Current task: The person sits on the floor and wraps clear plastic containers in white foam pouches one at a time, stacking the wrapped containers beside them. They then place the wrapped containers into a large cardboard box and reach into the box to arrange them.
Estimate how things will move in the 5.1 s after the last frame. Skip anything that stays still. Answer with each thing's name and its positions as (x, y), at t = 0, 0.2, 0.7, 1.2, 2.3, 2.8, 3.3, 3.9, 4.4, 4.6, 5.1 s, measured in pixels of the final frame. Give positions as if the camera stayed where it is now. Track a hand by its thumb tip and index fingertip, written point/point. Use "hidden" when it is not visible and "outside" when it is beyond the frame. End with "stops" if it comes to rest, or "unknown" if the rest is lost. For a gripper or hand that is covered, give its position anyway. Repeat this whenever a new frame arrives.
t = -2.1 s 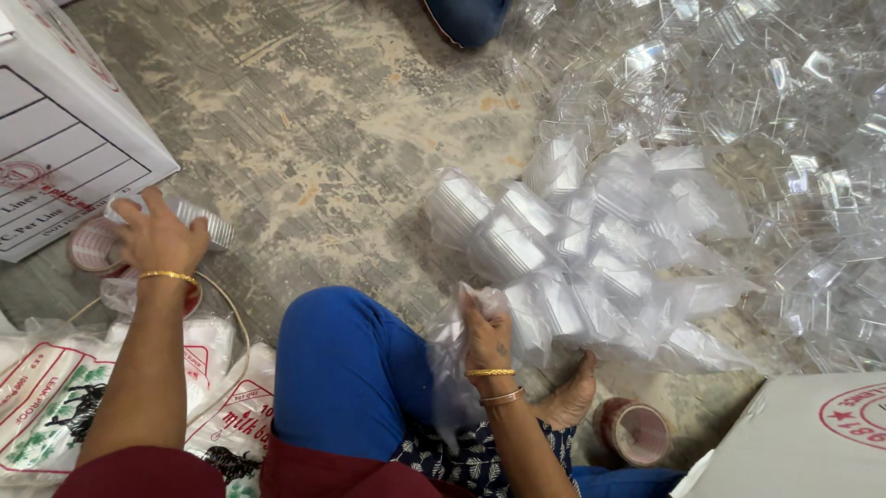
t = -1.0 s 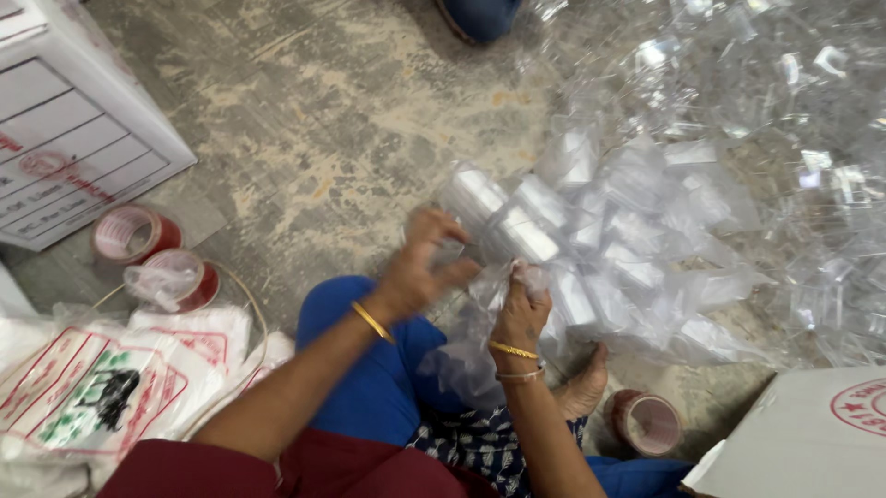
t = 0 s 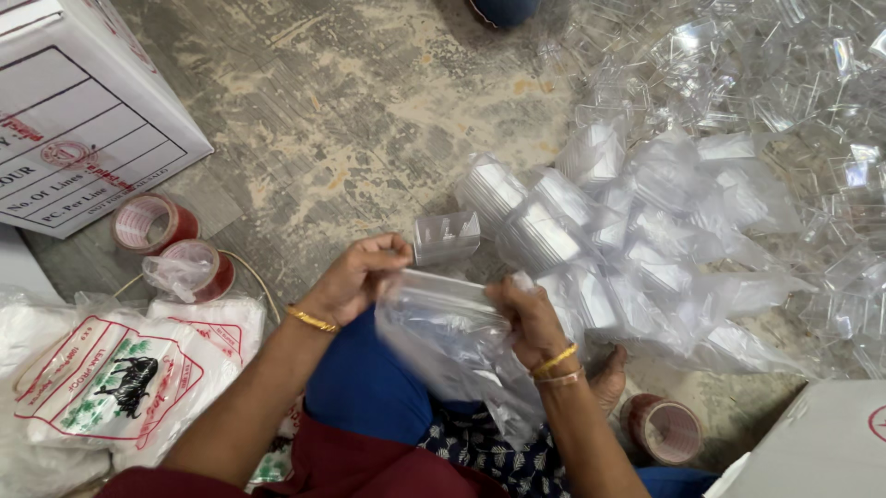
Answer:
stack of clear plastic containers: (447, 237) (447, 237) (437, 241) (438, 250) hidden (447, 144) stops
empty translucent plastic pouch: (457, 339) (451, 319) (516, 333) (538, 367) hidden hidden hidden outside outside outside outside
wrapped container stack: (556, 307) (556, 307) (556, 307) (556, 307) outside outside hidden hidden hidden hidden hidden
wrapped container stack: (592, 297) (592, 297) (592, 297) (592, 297) (592, 297) (592, 297) (592, 297) (546, 303) (537, 326) (527, 326) (579, 455)
left hand: (400, 255)/(401, 258) (395, 257)/(397, 242) (412, 224)/(415, 225) (407, 256)/(423, 214) outside (547, 370)/(556, 329) (527, 347)/(535, 300) (546, 342)/(508, 269) (548, 363)/(529, 288) (532, 368)/(504, 292) (557, 465)/(576, 439)
right hand: (493, 284)/(509, 294) (502, 266)/(505, 275) (468, 256)/(473, 260) (473, 316)/(481, 308) outside outside outside outside outside outside outside

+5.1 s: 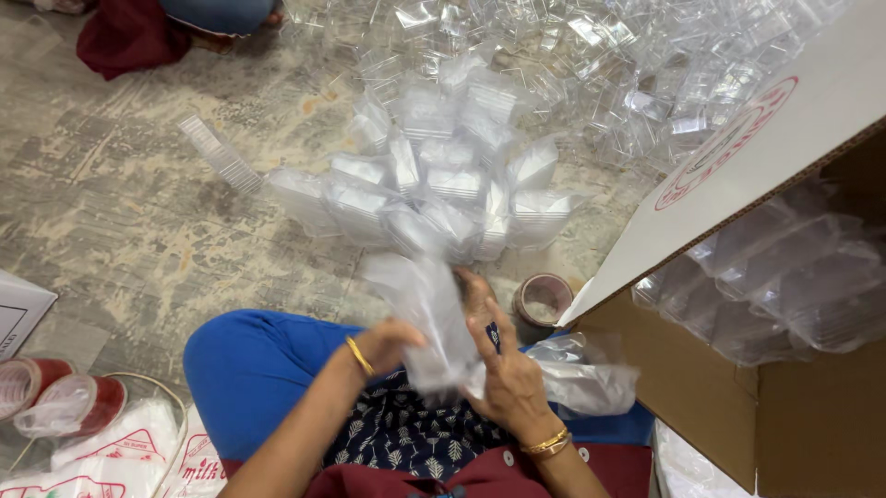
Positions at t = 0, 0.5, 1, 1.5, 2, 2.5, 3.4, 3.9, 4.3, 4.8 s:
empty translucent plastic pouch: (581, 380) (759, 320) outside outside hidden hidden outside (849, 256) outside (787, 411)
wrapped container stack: (429, 321) (755, 378) (861, 127) hidden hidden hidden hidden hidden hidden hidden
wrapped container stack: (413, 230) (413, 230) (413, 230) (413, 230) (429, 240) (433, 255) outside (862, 171) (883, 155) outside
left hand: (420, 340)/(444, 318) (535, 413)/(528, 300) (421, 308)/(404, 265) (386, 247)/(407, 210) (405, 253)/(413, 222) (431, 280)/(415, 245) (472, 318)/(463, 270) (405, 308)/(395, 274) (433, 237)/(448, 189) (437, 245)/(415, 218)
right hand: (457, 376)/(478, 317) (674, 392)/(733, 368) (832, 126)/outside (845, 214)/outside (797, 347)/(814, 347) (752, 347)/(762, 345) outside (859, 153)/outside (836, 179)/(885, 158) (793, 337)/(807, 325)

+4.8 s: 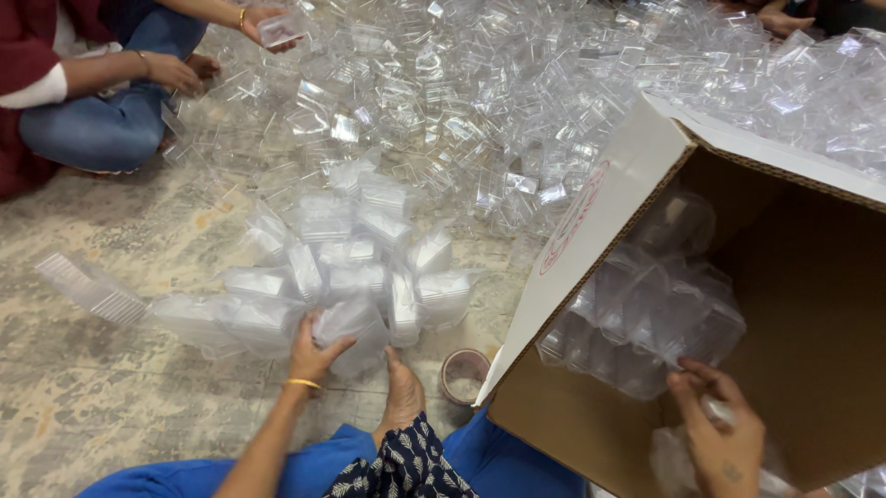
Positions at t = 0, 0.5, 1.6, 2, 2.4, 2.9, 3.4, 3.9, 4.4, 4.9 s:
empty translucent plastic pouch: (692, 450) (679, 486) (767, 334) (795, 318) (752, 473) outside outside outside outside (766, 385)
wrapped container stack: (352, 329) (339, 354) (713, 235) (706, 233) (723, 256) stops
wrapped container stack: (194, 321) (194, 321) (194, 321) (194, 321) (182, 321) (220, 376) (180, 390) (172, 384) (608, 389) (757, 256)
left hand: (354, 343)/(327, 319) (360, 380)/(350, 360) (329, 428)/(314, 396) (301, 355)/(277, 322) (210, 334)/(209, 291) (231, 354)/(200, 324) (208, 374)/(134, 422) (243, 384)/(199, 373) (446, 463)/(423, 378) (370, 447)/(350, 396)
right hand: (676, 377)/(684, 362) (567, 423)/(590, 386) (695, 223)/(727, 228) (684, 207)/(697, 199) (661, 323)/(708, 303) (607, 396)/(619, 383) (602, 399)/(612, 389) (533, 433)/(552, 401) (604, 428)/(649, 420) (751, 235)/(780, 258)

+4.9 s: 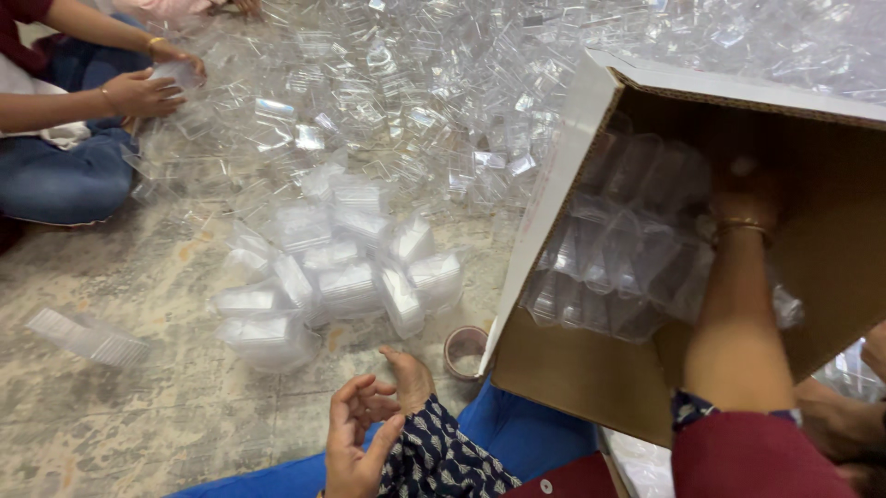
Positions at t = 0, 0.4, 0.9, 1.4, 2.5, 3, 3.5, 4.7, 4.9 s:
empty translucent plastic pouch: (755, 297) (697, 291) (543, 404) (459, 468) (667, 473) (671, 481) hidden hidden hidden
left hand: (399, 421)/(370, 378) (377, 404)/(353, 369) (426, 395)/(410, 348) (436, 459)/(432, 425) (394, 412)/(388, 414) (412, 414)/(412, 420) (406, 403)/(412, 412) (398, 413)/(404, 420) (404, 408)/(406, 404)
right hand: (717, 162)/(748, 177) (700, 198)/(717, 190) (577, 350)/(557, 346) (457, 481)/(451, 441) (628, 419)/(633, 399) (629, 441)/(634, 402) (608, 492)/(606, 444) (397, 318)/(426, 296) (391, 325)/(413, 301)

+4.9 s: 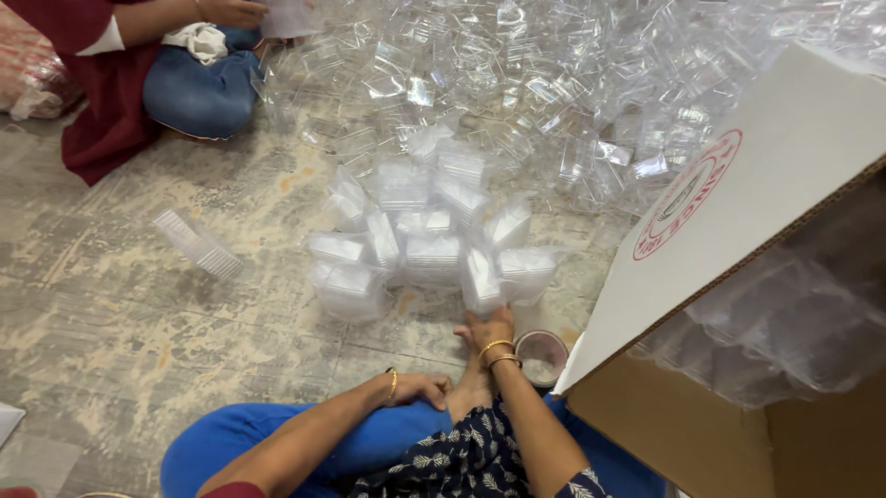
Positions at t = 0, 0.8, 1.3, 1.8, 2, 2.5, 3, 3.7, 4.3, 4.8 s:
wrapped container stack: (480, 281) (498, 404) outside (864, 335) (853, 358) outside outside outside (878, 179) outside
left hand: (451, 405)/(453, 400) outside/(501, 419) outside/(556, 450) (674, 397)/(639, 297) (717, 398)/(707, 329) (820, 407)/(823, 322) (849, 157)/(827, 138) (826, 158)/(825, 122) (821, 311)/(860, 301) (826, 255)/(794, 180)
right hand: (457, 314)/(484, 295) (497, 470)/(513, 407) (631, 480)/(628, 409) outside outside outside outside outside outside outside

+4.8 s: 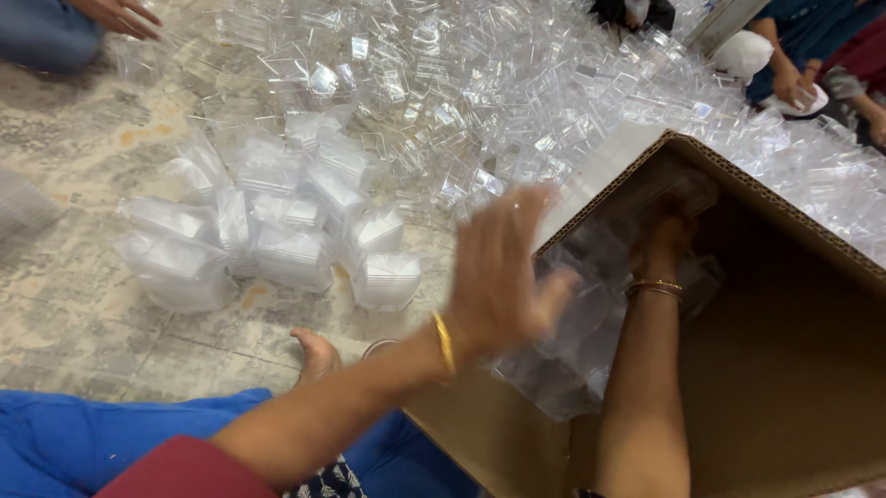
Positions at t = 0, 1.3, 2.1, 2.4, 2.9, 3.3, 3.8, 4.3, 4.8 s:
wrapped container stack: (664, 208) hidden hidden hidden (607, 239) (614, 223) (614, 202) (617, 177) (611, 212)
large open cardboard box: (678, 332) (640, 324) (644, 341) (661, 350) (650, 325) stops
left hand: (558, 272)/(535, 199) (503, 309)/(506, 294) (521, 320)/(544, 286) (623, 283)/(633, 229) (597, 260)/(609, 221) (611, 237)/(623, 190) (620, 215)/(644, 183) (617, 210)/(607, 211) (608, 222)/(613, 186)
right hand: (678, 190)/(681, 173) (601, 181)/(606, 162) (640, 174)/(636, 156) (677, 196)/(671, 185) (646, 183)/(656, 173) (640, 176)/(656, 165) (640, 185)/(651, 175) (633, 190)/(643, 183) (627, 193)/(637, 186)

